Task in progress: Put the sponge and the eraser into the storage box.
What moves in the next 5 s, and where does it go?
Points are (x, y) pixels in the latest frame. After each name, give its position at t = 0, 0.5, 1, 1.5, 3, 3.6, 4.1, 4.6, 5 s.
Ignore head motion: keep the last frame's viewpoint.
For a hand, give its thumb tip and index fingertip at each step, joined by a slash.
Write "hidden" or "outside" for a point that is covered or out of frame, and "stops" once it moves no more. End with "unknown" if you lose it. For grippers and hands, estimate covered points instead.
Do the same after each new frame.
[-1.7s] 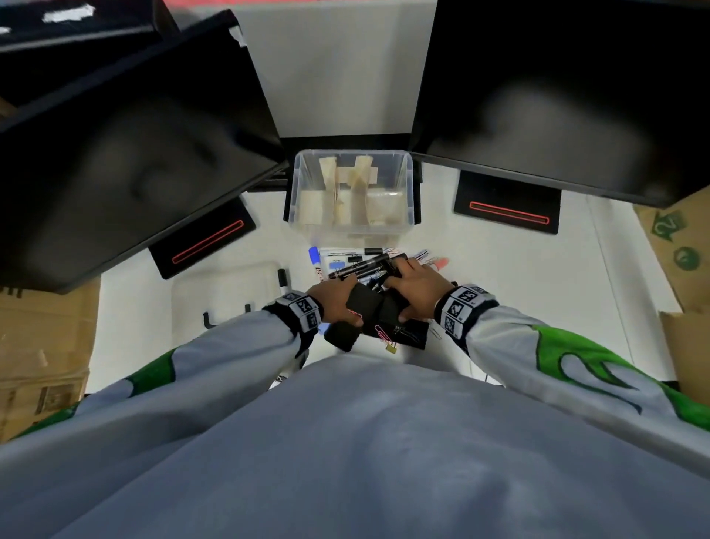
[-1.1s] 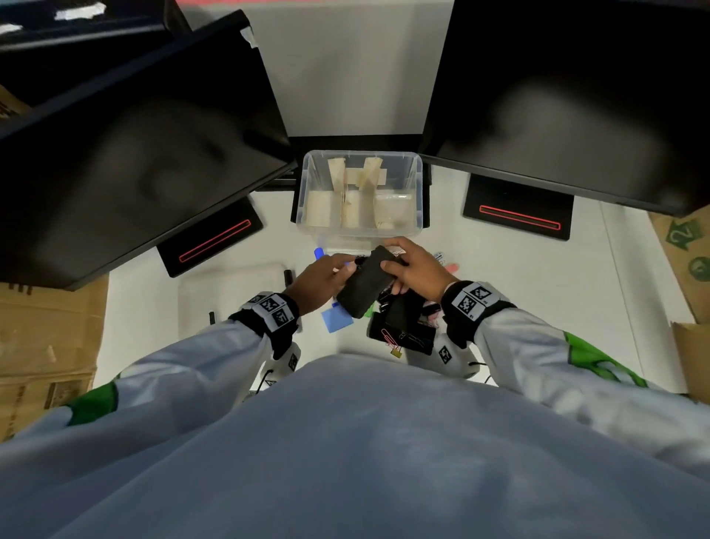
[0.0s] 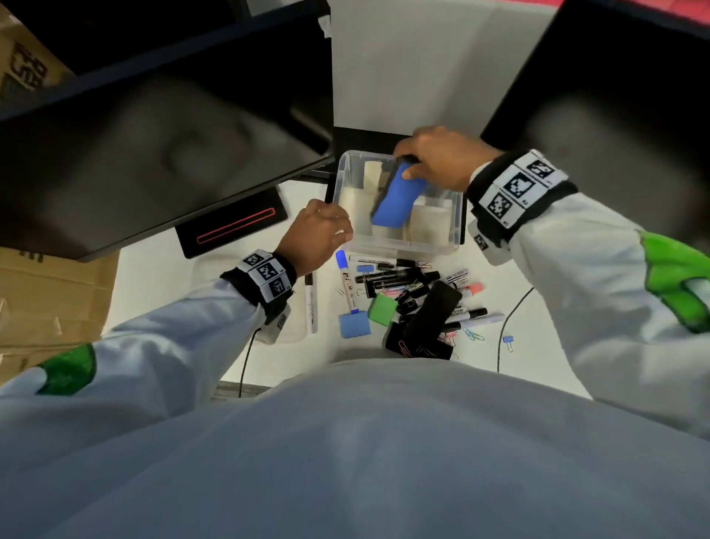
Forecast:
blue whiteboard eraser with black felt: (398, 194) (391, 191) (379, 221) (385, 220) (433, 243) (433, 243) hidden hidden hidden
yellow sponge eraser with black felt: (433, 313) (433, 313) (433, 313) (433, 313) (437, 280) (413, 202) (400, 212) (399, 221) (410, 218)
orange and purple eraser: (419, 346) (419, 346) (419, 346) (419, 346) (419, 346) (408, 344) (425, 302) (423, 298) (424, 274)
left hand: (347, 231)/(347, 232) (346, 242)/(344, 244) (346, 240)/(342, 242) (348, 238)/(345, 235) (422, 266)/(424, 249) (411, 169)/(415, 149) (387, 193)/(387, 172) (378, 219)/(381, 208) (409, 265)/(420, 245)
right hand: (407, 168)/(402, 157) (390, 156)/(388, 148) (383, 204)/(380, 196) (392, 209)/(384, 211) (438, 296)/(436, 270) (427, 372)/(414, 330) (447, 317)/(437, 292) (443, 294)/(433, 292) (445, 271)/(431, 265)

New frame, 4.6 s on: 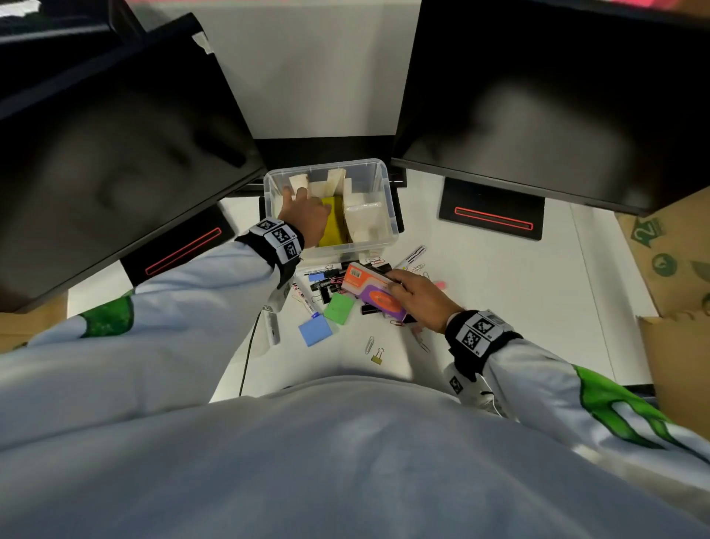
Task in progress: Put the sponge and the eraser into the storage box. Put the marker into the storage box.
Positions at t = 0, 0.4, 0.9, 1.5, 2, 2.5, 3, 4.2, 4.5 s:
orange and purple eraser: (374, 291) (364, 268) (324, 259) (329, 210) (328, 221) (324, 204) stops
small green eraser: (339, 308) (339, 308) (339, 308) (334, 317) (307, 340) (316, 331) (339, 234) (337, 218) (328, 218)
small blue eraser: (315, 330) (315, 330) (315, 330) (315, 330) (309, 328) (304, 325) (305, 257) (338, 237) (330, 238)
white marker with blue cap: (303, 298) (303, 298) (303, 298) (303, 298) (303, 298) (303, 298) (303, 298) (281, 282) (275, 278)
left hand: (317, 222)/(320, 211) (345, 261)/(354, 240) (295, 244)/(313, 239) (320, 185)/(320, 176) (321, 206)/(322, 180) (301, 288)/(304, 284) (308, 268)/(305, 249) (331, 228)/(327, 215) (331, 291)/(335, 291)
right hand: (387, 283)/(380, 284) (380, 261)/(369, 257) (355, 271)/(353, 261) (349, 308)/(327, 297) (325, 342)/(321, 338) (330, 329)/(313, 318) (327, 245)/(325, 237) (394, 280)/(393, 275) (413, 314)/(395, 283)

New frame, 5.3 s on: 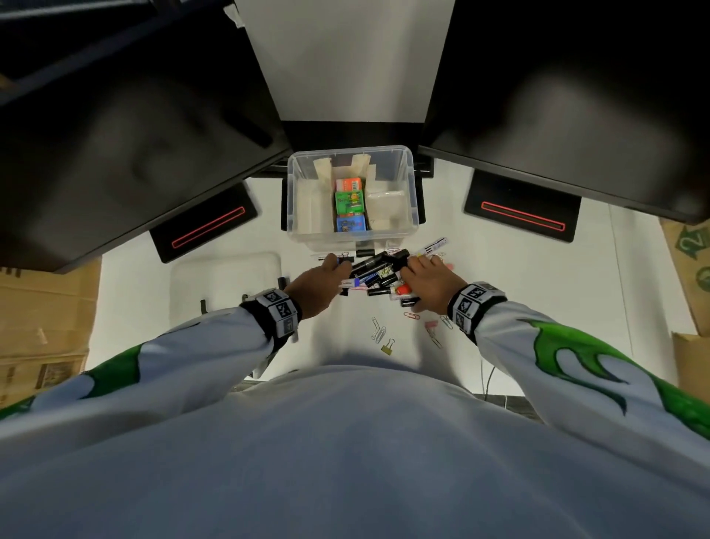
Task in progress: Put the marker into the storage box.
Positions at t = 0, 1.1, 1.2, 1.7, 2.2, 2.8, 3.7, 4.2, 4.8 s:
white marker with blue cap: hidden (301, 280) (292, 273) (295, 204) (321, 215) hidden hidden hidden hidden
red marker: (406, 289) (413, 276) (410, 260) (395, 182) (383, 199) (315, 168) (326, 207) stops
slim white marker with black cap: (267, 286) (267, 286) (267, 286) (267, 286) (267, 286) (267, 286) (267, 286) (291, 281) (325, 271)
pale marker with black cap: (421, 303) (421, 303) (421, 303) (421, 303) (421, 303) (421, 303) (421, 303) (396, 308) (399, 284)
white marker with black cap: (388, 290) (384, 257) (385, 234) (373, 141) (363, 178) (313, 209) stops
black marker: (368, 264) (368, 264) (368, 264) (368, 264) (368, 264) (368, 264) (368, 264) (368, 264) (389, 265)
left hand: (332, 288)/(341, 274) (345, 273)/(350, 250) (347, 270)/(348, 247) (295, 212)/(286, 210) (311, 193)/(312, 172) (285, 209)/(285, 211) (274, 203)/(270, 205) (298, 289)/(296, 281) (362, 279)/(366, 262)
right hand: (415, 310)/(405, 277) (415, 272)/(392, 252) (402, 253)/(391, 233) (374, 166)/(369, 163) (364, 194)/(360, 189) (309, 169)/(317, 164) (301, 176)/(305, 152) (405, 315)/(413, 301) (433, 276)/(414, 253)

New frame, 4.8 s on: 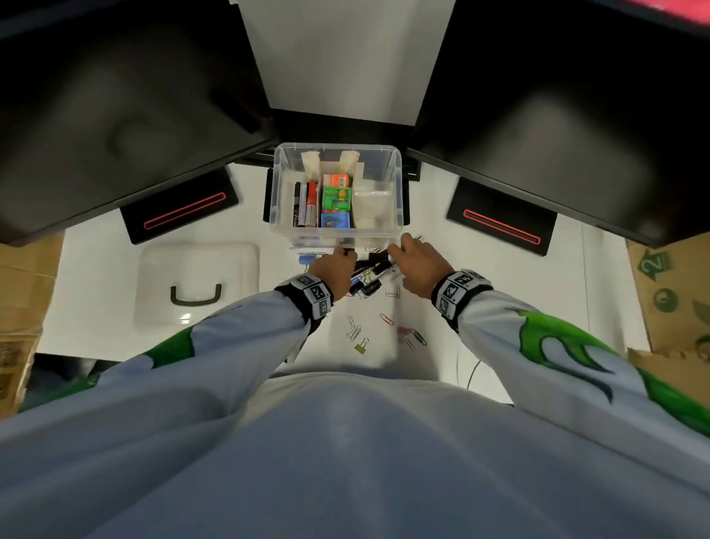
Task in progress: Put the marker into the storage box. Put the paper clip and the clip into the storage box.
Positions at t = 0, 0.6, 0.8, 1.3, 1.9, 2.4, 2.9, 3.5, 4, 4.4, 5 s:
slim white marker with black cap: (308, 266) (348, 257) (338, 218) hidden hidden hidden hidden hidden hidden hidden hidden
pale marker with black cap: (384, 284) (382, 258) (388, 244) (354, 189) (309, 190) (302, 203) hidden hidden hidden hidden hidden
black-capped marker with yellow label: (397, 258) (383, 273) (386, 256) (347, 190) (300, 206) (292, 204) (309, 203) stops
black marker: (368, 264) (356, 256) (348, 218) hidden hidden hidden hidden hidden hidden hidden hidden
blue binder clip: (306, 259) (306, 259) (306, 259) (306, 259) (306, 259) (306, 259) (306, 259) hidden hidden hidden (374, 194)
black binder clip: (325, 260) (325, 260) (325, 260) (325, 260) (325, 260) (325, 260) (325, 260) (323, 261) (322, 265) (312, 269) hidden
black binder clip: (326, 301) (326, 301) (326, 301) (326, 301) (326, 301) (326, 301) (326, 301) (326, 301) (326, 300) (325, 296) (393, 193)
black binder clip: hidden hidden (354, 287) (354, 287) (354, 287) (354, 287) (354, 287) (357, 273) hidden hidden hidden
left hand: (341, 277)/(347, 259) (343, 267)/(343, 257) (329, 226)/(334, 218) (308, 186)/(295, 166) (264, 189)/(264, 191) (266, 200)/(274, 196) (286, 262)/(295, 249) (299, 270)/(304, 263) (306, 271)/(315, 260) (309, 263)/(302, 267) (376, 202)/(377, 184)
right hand: (411, 279)/(394, 255) (390, 274)/(390, 253) (384, 259)/(393, 241) (332, 202)/(348, 191) (291, 177)/(300, 175) (303, 194)/(296, 173) (348, 271)/(347, 266) (367, 267)/(363, 275) (326, 303)/(324, 284) (321, 303)/(321, 291) (386, 201)/(388, 190)

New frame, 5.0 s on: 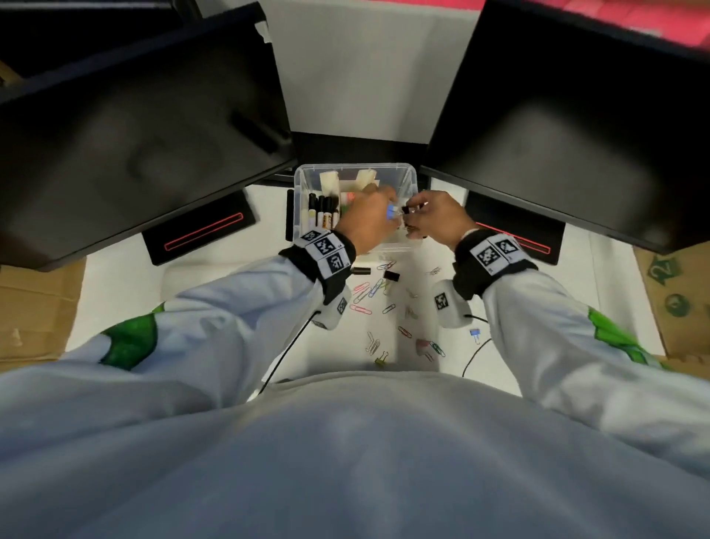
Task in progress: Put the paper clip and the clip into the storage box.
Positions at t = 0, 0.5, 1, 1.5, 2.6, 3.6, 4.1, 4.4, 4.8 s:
thin white marker with black cap: (357, 270) (363, 268) (349, 292) (334, 192) hidden hidden hidden hidden hidden
yellow binder clip: (380, 361) (380, 361) (380, 361) (380, 361) (380, 361) (382, 359) (363, 341) (364, 317) (384, 211)
small blue binder clip: (475, 333) hidden hidden hidden hidden hidden hidden hidden (422, 213)
left hand: (396, 219)/(396, 201) (356, 268)/(365, 269) (333, 288)/(347, 277) (334, 212)/(333, 186) (310, 310)/(314, 296) (395, 355)/(385, 336) (365, 345)/(364, 335) (370, 321)/(367, 313) (391, 217)/(389, 207)
right hand: (405, 217)/(406, 207) (388, 282)/(386, 284) (400, 303)/(381, 278) (395, 301)/(382, 281) (431, 349)/(435, 332) (446, 327)/(449, 320) (387, 329)/(388, 317) (391, 321)/(392, 321) (416, 219)/(409, 216)

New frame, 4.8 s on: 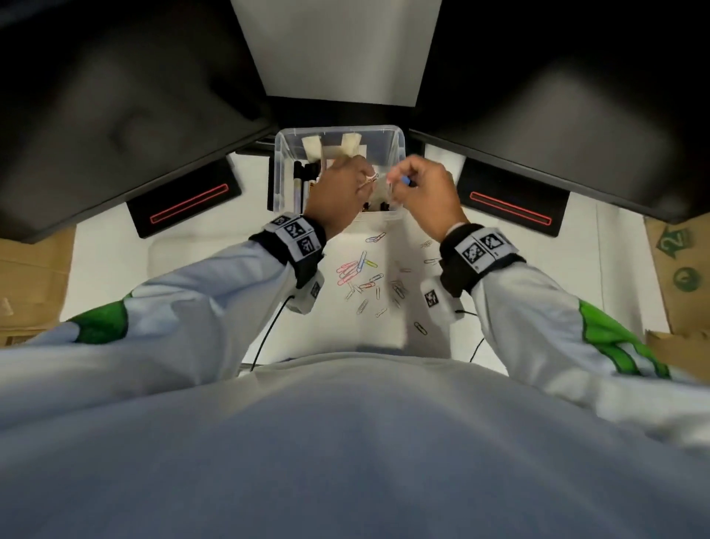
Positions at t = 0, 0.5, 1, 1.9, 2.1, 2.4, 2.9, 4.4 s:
yellow binder clip: (368, 179) (368, 205) stops
small blue binder clip: (406, 180) (380, 205) stops
bunch of colored paper clips: (366, 276) (366, 276) (385, 286) (381, 277) (374, 281) (370, 285) (367, 289) (372, 301)
left hand: (372, 184)/(370, 174) (375, 271)/(385, 249) (350, 293)/(369, 265) (370, 302)/(365, 262) (361, 283)/(360, 266) (356, 281)/(358, 279) (361, 183)/(360, 183) (358, 309)/(368, 288)
right hand: (397, 185)/(390, 182) (433, 246)/(434, 222) (412, 301)/(405, 270) (386, 305)/(400, 265) (385, 296)/(382, 274) (392, 292)/(388, 290) (406, 209)/(404, 207) (405, 310)/(400, 290)

